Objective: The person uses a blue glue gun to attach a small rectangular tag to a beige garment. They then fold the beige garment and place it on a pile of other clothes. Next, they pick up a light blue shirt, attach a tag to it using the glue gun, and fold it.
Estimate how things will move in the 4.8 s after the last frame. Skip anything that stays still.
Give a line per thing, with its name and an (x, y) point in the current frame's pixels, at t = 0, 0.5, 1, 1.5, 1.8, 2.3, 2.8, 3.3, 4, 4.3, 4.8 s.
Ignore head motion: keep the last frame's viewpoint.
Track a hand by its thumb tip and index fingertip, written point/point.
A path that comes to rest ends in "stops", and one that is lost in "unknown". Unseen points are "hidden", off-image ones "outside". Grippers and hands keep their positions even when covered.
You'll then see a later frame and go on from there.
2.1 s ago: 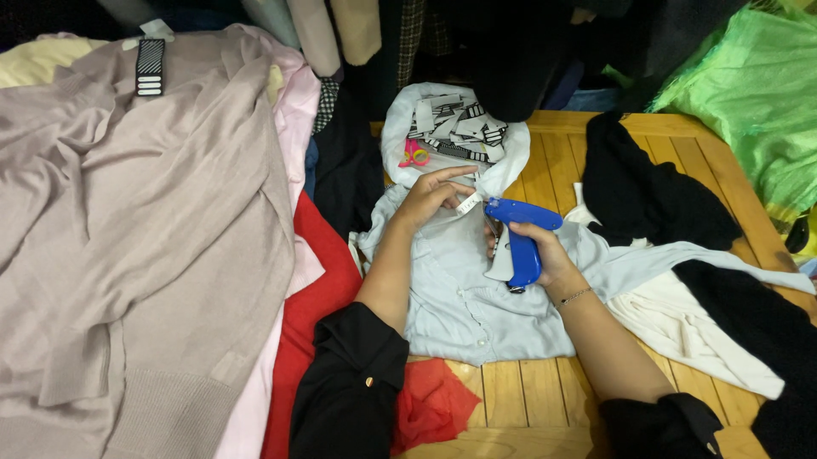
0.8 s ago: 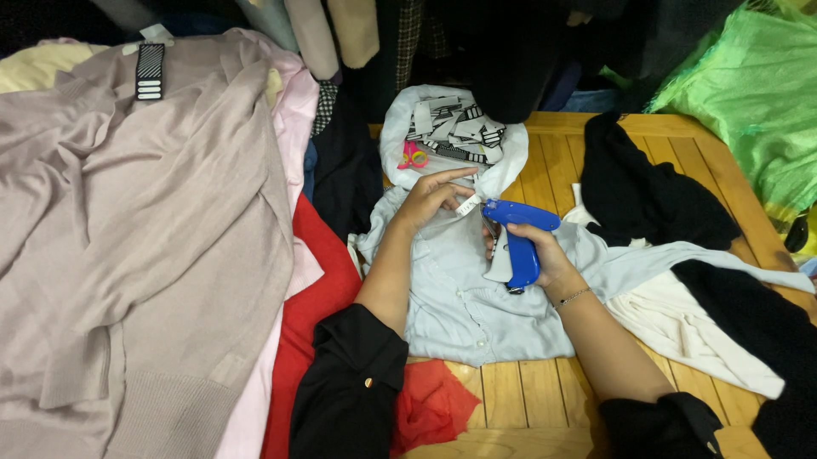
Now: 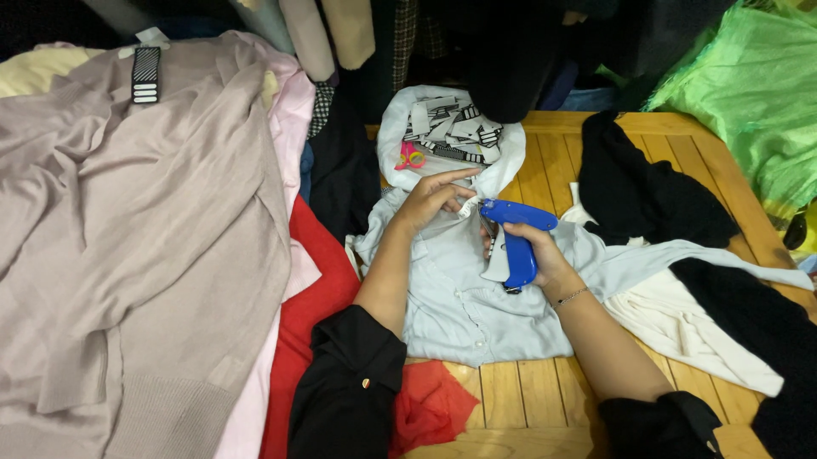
black and white striped tag: hidden hidden (471, 231) hidden hidden hidden (475, 232) (474, 231) (486, 230) (485, 230) (473, 208)
left hand: (453, 193)/(476, 169) (457, 191)/(480, 166) (463, 205)/(480, 163) (464, 202)/(472, 157) (464, 199)/(476, 157) (466, 204)/(479, 159) (478, 208)/(487, 173) (483, 209)/(497, 171) (482, 209)/(498, 177) (481, 209)/(494, 171) (459, 180)/(459, 150)
right hand: (500, 220)/(489, 224) (502, 221)/(488, 223) (502, 221)/(485, 221) (505, 220)/(492, 222) (504, 220)/(492, 222) (505, 221)/(491, 222) (498, 223)/(487, 230) (503, 221)/(484, 241) (501, 221)/(495, 248) (501, 220)/(495, 248) (514, 208)/(493, 230)

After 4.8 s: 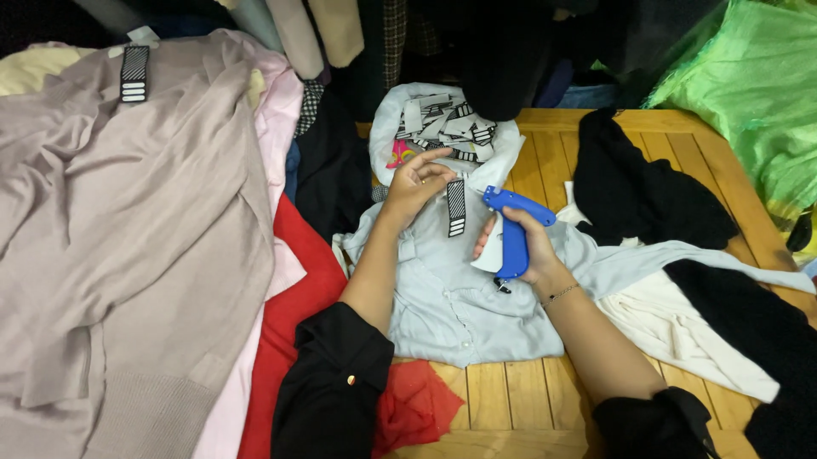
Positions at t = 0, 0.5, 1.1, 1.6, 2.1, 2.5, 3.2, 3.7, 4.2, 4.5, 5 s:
blue tagging gun: (512, 226) (515, 223) (527, 215) (452, 126) (428, 138) stops
light blue buttoned shirt: (456, 289) (456, 289) (458, 285) (458, 285) (458, 285) (463, 281) (462, 269) (458, 258) stops
black and white striped tag: (456, 208) (455, 221) (452, 223) (452, 223) (452, 223) (452, 223) (445, 144) stops
left hand: (449, 179)/(449, 148) (454, 186)/(457, 167) (494, 224)/(495, 219) (433, 156)/(435, 153) (419, 167)/(406, 138) (419, 200)/(415, 200) (384, 197)/(371, 165) (456, 264)/(465, 245) (455, 259)/(456, 252) (452, 252)/(452, 249) (457, 250)/(460, 242)
right hand: (505, 207)/(483, 230) (509, 208)/(487, 223) (563, 200)/(499, 191) (516, 204)/(498, 186) (498, 216)/(500, 201) (507, 252)/(518, 230) (525, 203)/(533, 166) (473, 257)/(466, 247) (464, 258)/(464, 253) (464, 252)/(465, 246) (465, 248)/(468, 244)

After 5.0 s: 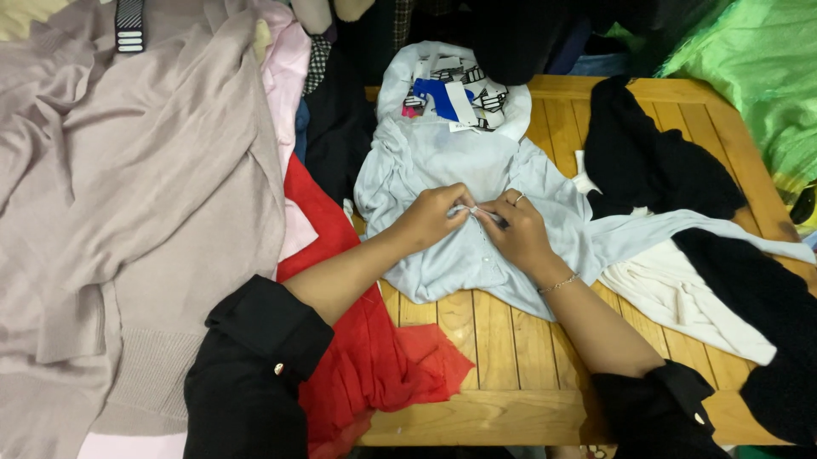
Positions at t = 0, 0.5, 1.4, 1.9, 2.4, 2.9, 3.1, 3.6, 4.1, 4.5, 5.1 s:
light blue buttoned shirt: (472, 215) (468, 217) (471, 214) (470, 213) (471, 213) (471, 208) (472, 207) (471, 206) (471, 198) stops
left hand: (468, 213)/(471, 205) (443, 174)/(461, 169) (466, 206)/(465, 198) (466, 211)/(461, 208) (458, 215)/(472, 210) (442, 154)/(447, 153) (472, 180)/(467, 189) (468, 196)/(466, 184) (472, 208)/(465, 201) (473, 212)/(470, 201) (480, 212)/(474, 204)
right hand: (475, 211)/(479, 208) (484, 214)/(476, 196) (485, 218)/(476, 203) (477, 213)/(477, 208) (478, 217)/(482, 217) (466, 241)/(468, 231) (478, 222)/(476, 223) (479, 210)/(478, 194) (478, 212)/(478, 202) (479, 212)/(480, 203) (483, 212)/(484, 207)

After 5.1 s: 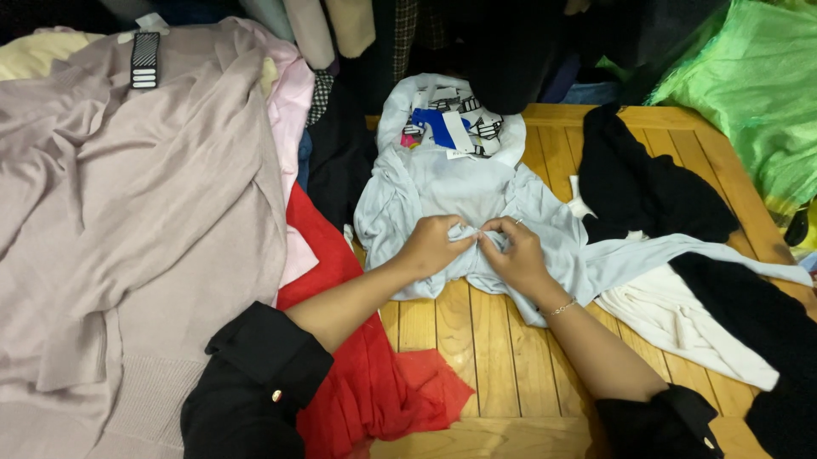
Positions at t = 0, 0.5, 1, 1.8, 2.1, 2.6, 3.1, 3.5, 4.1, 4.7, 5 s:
light blue buttoned shirt: (470, 224) (467, 225) (471, 232) (464, 234) (465, 236) (404, 251) (202, 258) (94, 190) (199, 197) (186, 158) (226, 161)
left hand: (477, 237)/(471, 229) (426, 165)/(423, 160) (447, 238)/(452, 229) (390, 184)/(382, 182) (386, 165)/(384, 163) (334, 180)/(329, 184) outside outside outside (8, 88)/outside (74, 97)/(61, 75)
right hand: (480, 237)/(481, 232) (516, 201)/(515, 189) (518, 223)/(513, 208) (513, 194)/(531, 181) (553, 177)/(551, 167) (411, 143)/(404, 135) (165, 109)/(177, 109) outside (177, 68)/(153, 36) (157, 52)/outside (187, 57)/(219, 30)

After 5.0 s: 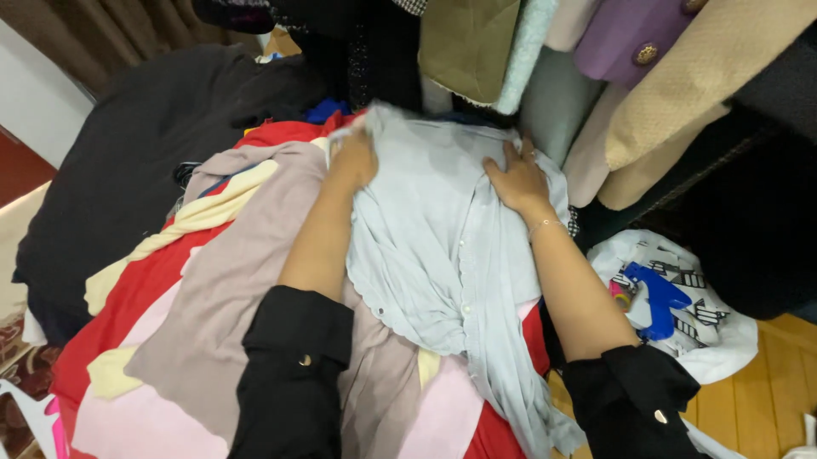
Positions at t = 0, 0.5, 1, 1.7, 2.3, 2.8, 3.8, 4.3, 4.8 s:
light blue buttoned shirt: (449, 237) (441, 229) (439, 230) (440, 231) (439, 230) (426, 224) (454, 247) (462, 240) (459, 243)
left hand: (368, 150)/(367, 131) (317, 164)/(319, 153) (331, 165)/(335, 172) (330, 170)/(335, 169) (318, 161)/(321, 161) (270, 139)/(275, 131) (358, 158)/(362, 169) (369, 223)/(372, 188) (371, 203)/(376, 194)
right hand: (481, 160)/(505, 144) (484, 159)/(489, 145) (481, 161)/(487, 147) (482, 162)/(488, 149) (483, 163)/(490, 151) (485, 163)/(490, 147) (389, 182)/(398, 184) (436, 184)/(428, 181) (423, 190)/(416, 186)

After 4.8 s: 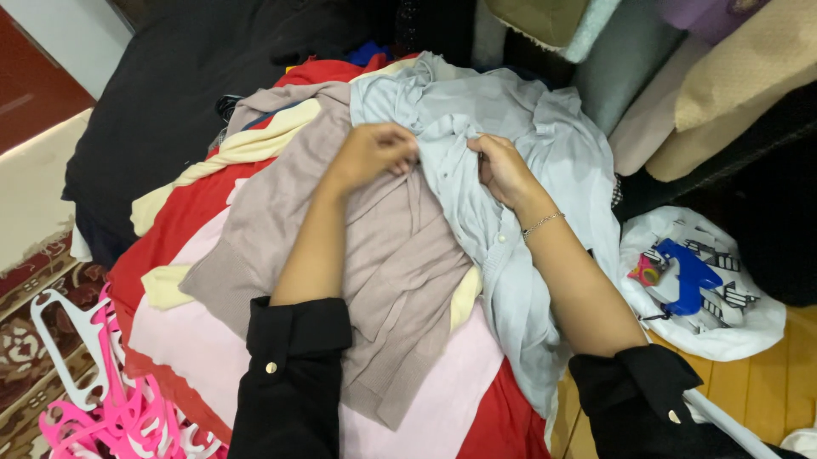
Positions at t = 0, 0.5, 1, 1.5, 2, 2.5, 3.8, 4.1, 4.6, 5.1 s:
light blue buttoned shirt: (498, 199) (489, 199) (491, 194) (491, 192) (490, 191) (489, 188) (503, 188) (491, 189) (444, 212) (435, 216)
left hand: (416, 150)/(420, 141) (343, 105)/(346, 102) (399, 149)/(399, 146) (279, 89)/(282, 92) (318, 134)/(307, 100) (234, 88)/(222, 83) (399, 208)/(397, 191) (389, 215)/(383, 199) (221, 211)/(226, 206) (191, 211)/(166, 173)
right hand: (466, 142)/(458, 139) (477, 131)/(468, 137) (529, 120)/(507, 114) (516, 120)/(503, 124) (515, 118)/(495, 121) (513, 119)/(503, 120) (423, 148)/(444, 94) (387, 156)/(413, 94) (433, 309)/(420, 280) (474, 301)/(458, 285)

